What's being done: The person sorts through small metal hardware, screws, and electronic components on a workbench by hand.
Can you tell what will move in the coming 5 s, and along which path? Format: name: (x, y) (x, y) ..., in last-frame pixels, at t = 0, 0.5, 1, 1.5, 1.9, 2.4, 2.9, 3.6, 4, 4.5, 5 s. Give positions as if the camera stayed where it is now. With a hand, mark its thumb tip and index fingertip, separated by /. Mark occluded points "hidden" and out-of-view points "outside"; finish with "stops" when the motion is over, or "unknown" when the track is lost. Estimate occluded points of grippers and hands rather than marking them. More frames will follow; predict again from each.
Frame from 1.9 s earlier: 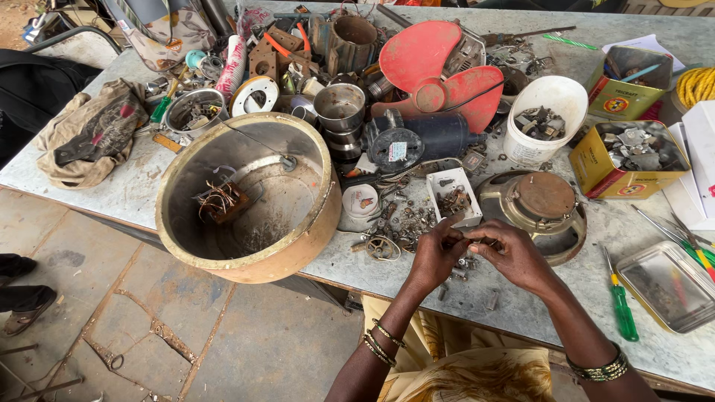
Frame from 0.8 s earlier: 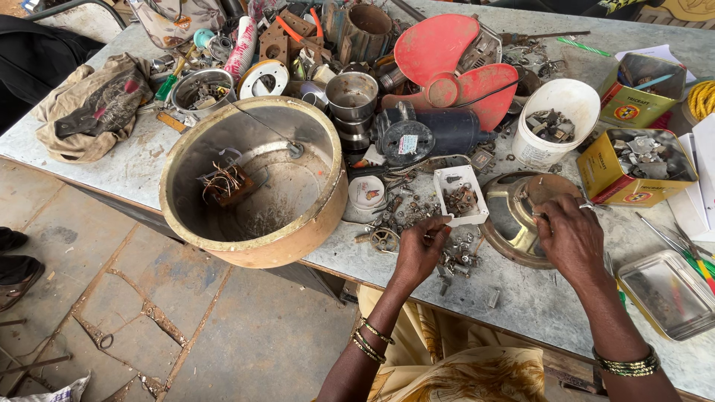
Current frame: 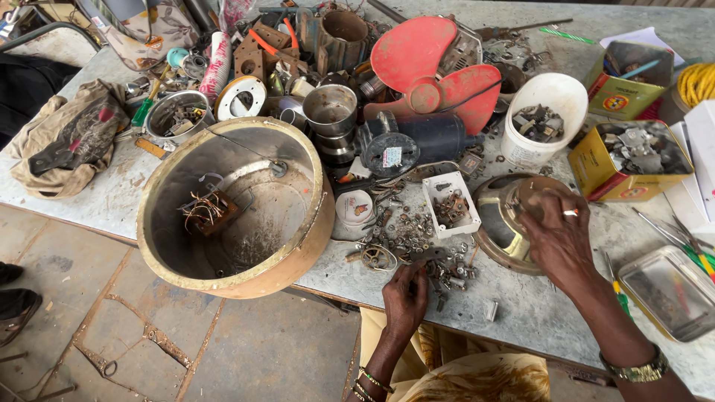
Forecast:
small silver bolt: hidden hidden hidden hidden (450, 206) (491, 227) (533, 233) (533, 236) (530, 221) (531, 229) (568, 226)
right hand: (529, 230)/(520, 216) (454, 204)/(451, 201) (447, 214)/(442, 212) (444, 218)/(440, 214) (443, 215)/(445, 207) (491, 236)/(489, 222) (547, 226)/(540, 219) (548, 241)/(541, 231) (538, 226)/(533, 214) (535, 236)/(538, 229) (572, 231)/(585, 232)

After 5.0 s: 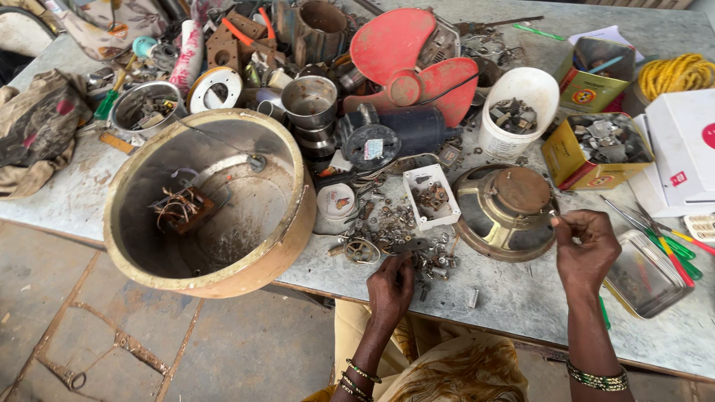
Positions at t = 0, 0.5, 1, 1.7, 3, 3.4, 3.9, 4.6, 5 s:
flat dark metal blade with a hole: (412, 245) (412, 245) (412, 245) (412, 245) (412, 245) (397, 241) (530, 266) (547, 276) (547, 276)
small silver bolt: (552, 214) (541, 213) (548, 217) (547, 214) (446, 246) hidden hidden hidden hidden
small rusty metal clip: hidden hidden hidden hidden hidden hidden hidden (444, 246) (464, 233)
left hand: (407, 263)/(408, 253) (404, 263)/(404, 253) (405, 263)/(406, 254) (405, 264)/(407, 255) (398, 260)/(398, 251) (382, 245)/(381, 239) (410, 241)/(411, 237) (434, 248)/(442, 238) (434, 251)/(438, 237)
right hand: (555, 220)/(568, 220) (543, 219)/(554, 214) (548, 220)/(557, 215) (551, 221)/(556, 217) (454, 251)/(448, 243) (419, 242)/(408, 235) (544, 268)/(542, 260) (455, 261)/(455, 239) (474, 245)/(475, 235)

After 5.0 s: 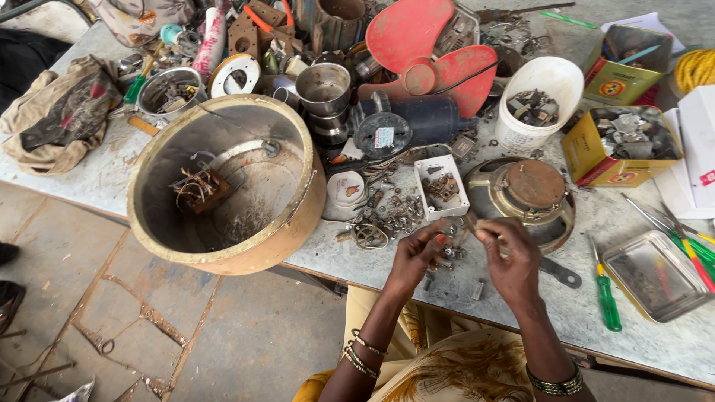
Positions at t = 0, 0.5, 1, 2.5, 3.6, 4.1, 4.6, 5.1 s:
small rusty metal clip: (471, 223) (554, 207) (551, 208) hidden hidden hidden hidden hidden
left hand: (441, 240)/(446, 227) (428, 248)/(430, 230) (430, 247)/(432, 228) (388, 245)/(389, 235) (431, 257)/(435, 253) (462, 251)/(465, 248) (441, 257)/(443, 249) (434, 279)/(430, 271)
right hand: (481, 237)/(482, 226) (554, 214)/(565, 207) (548, 215)/(562, 204) (437, 257)/(436, 245) (614, 154)/(608, 154) (481, 255)/(475, 244) (541, 218)/(546, 215) (555, 210)/(564, 208)

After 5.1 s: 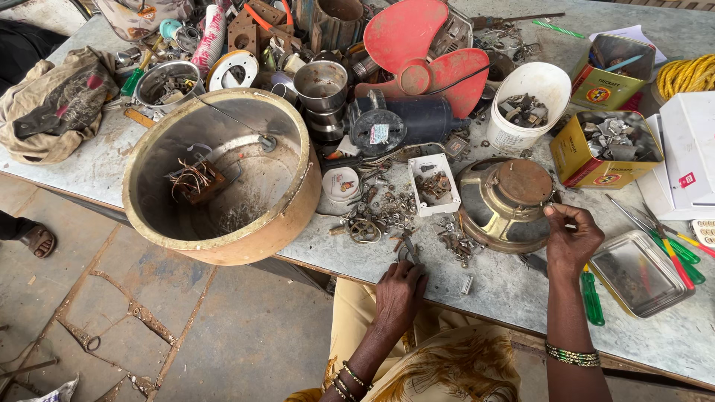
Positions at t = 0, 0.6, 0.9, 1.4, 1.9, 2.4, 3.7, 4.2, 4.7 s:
left hand: (427, 277)/(422, 269) (421, 272)/(417, 265) (410, 259)/(414, 250) (409, 256)/(422, 250) (454, 256)/(453, 249) (453, 260)/(453, 247) (450, 254)/(444, 248) (449, 246)/(441, 251) (443, 242)/(440, 249)
right hand: (542, 210)/(551, 207) (552, 204)/(552, 203) (462, 272)/(463, 262) (466, 265)/(456, 260) (551, 213)/(556, 206) (545, 209)/(551, 202) (623, 147)/(647, 130) (457, 253)/(453, 241) (510, 210)/(517, 200)

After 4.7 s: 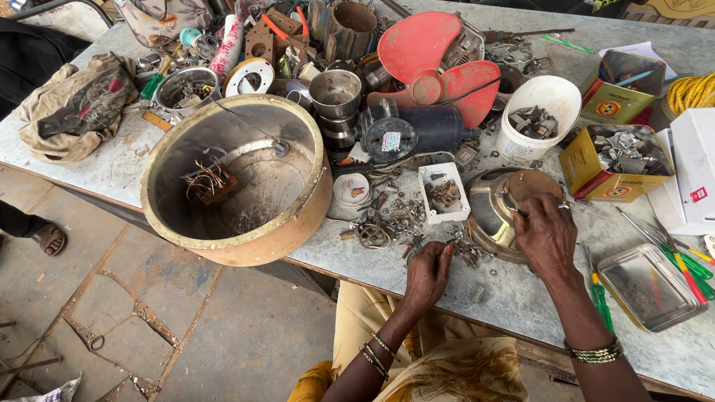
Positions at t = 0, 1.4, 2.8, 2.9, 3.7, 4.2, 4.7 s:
left hand: (449, 248)/(446, 255) (430, 242)/(435, 241) (470, 234)/(470, 233) (467, 232)/(470, 231) (454, 234)/(454, 236) (477, 228)/(480, 228) (452, 236)/(450, 236)
right hand: (517, 218)/(524, 209) (472, 252)/(472, 250) (484, 240)/(478, 235) (478, 236)/(478, 231) (540, 211)/(544, 210) (486, 227)/(484, 223) (506, 214)/(511, 213)

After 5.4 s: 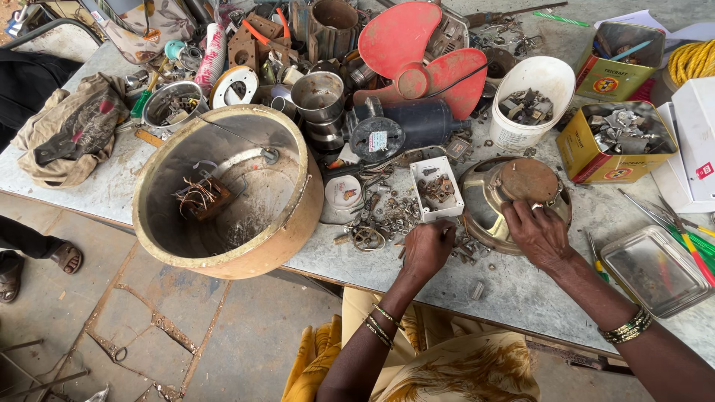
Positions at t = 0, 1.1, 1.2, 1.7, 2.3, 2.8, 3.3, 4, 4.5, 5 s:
left hand: (452, 229)/(452, 227) (445, 230)/(442, 232) (446, 233)/(443, 233) (440, 239)/(440, 231) (434, 238)/(441, 233) (442, 224)/(442, 226) (430, 224)/(437, 229) (429, 226)/(434, 226) (470, 238)/(469, 234) (448, 256)/(440, 237)
right hand: (516, 215)/(512, 205) (514, 208)/(519, 206) (515, 210)/(522, 208) (477, 233)/(473, 234) (465, 237)/(459, 230) (469, 241)/(469, 237) (449, 233)/(449, 232) (459, 240)/(461, 234) (481, 227)/(471, 224) (622, 134)/(608, 145)

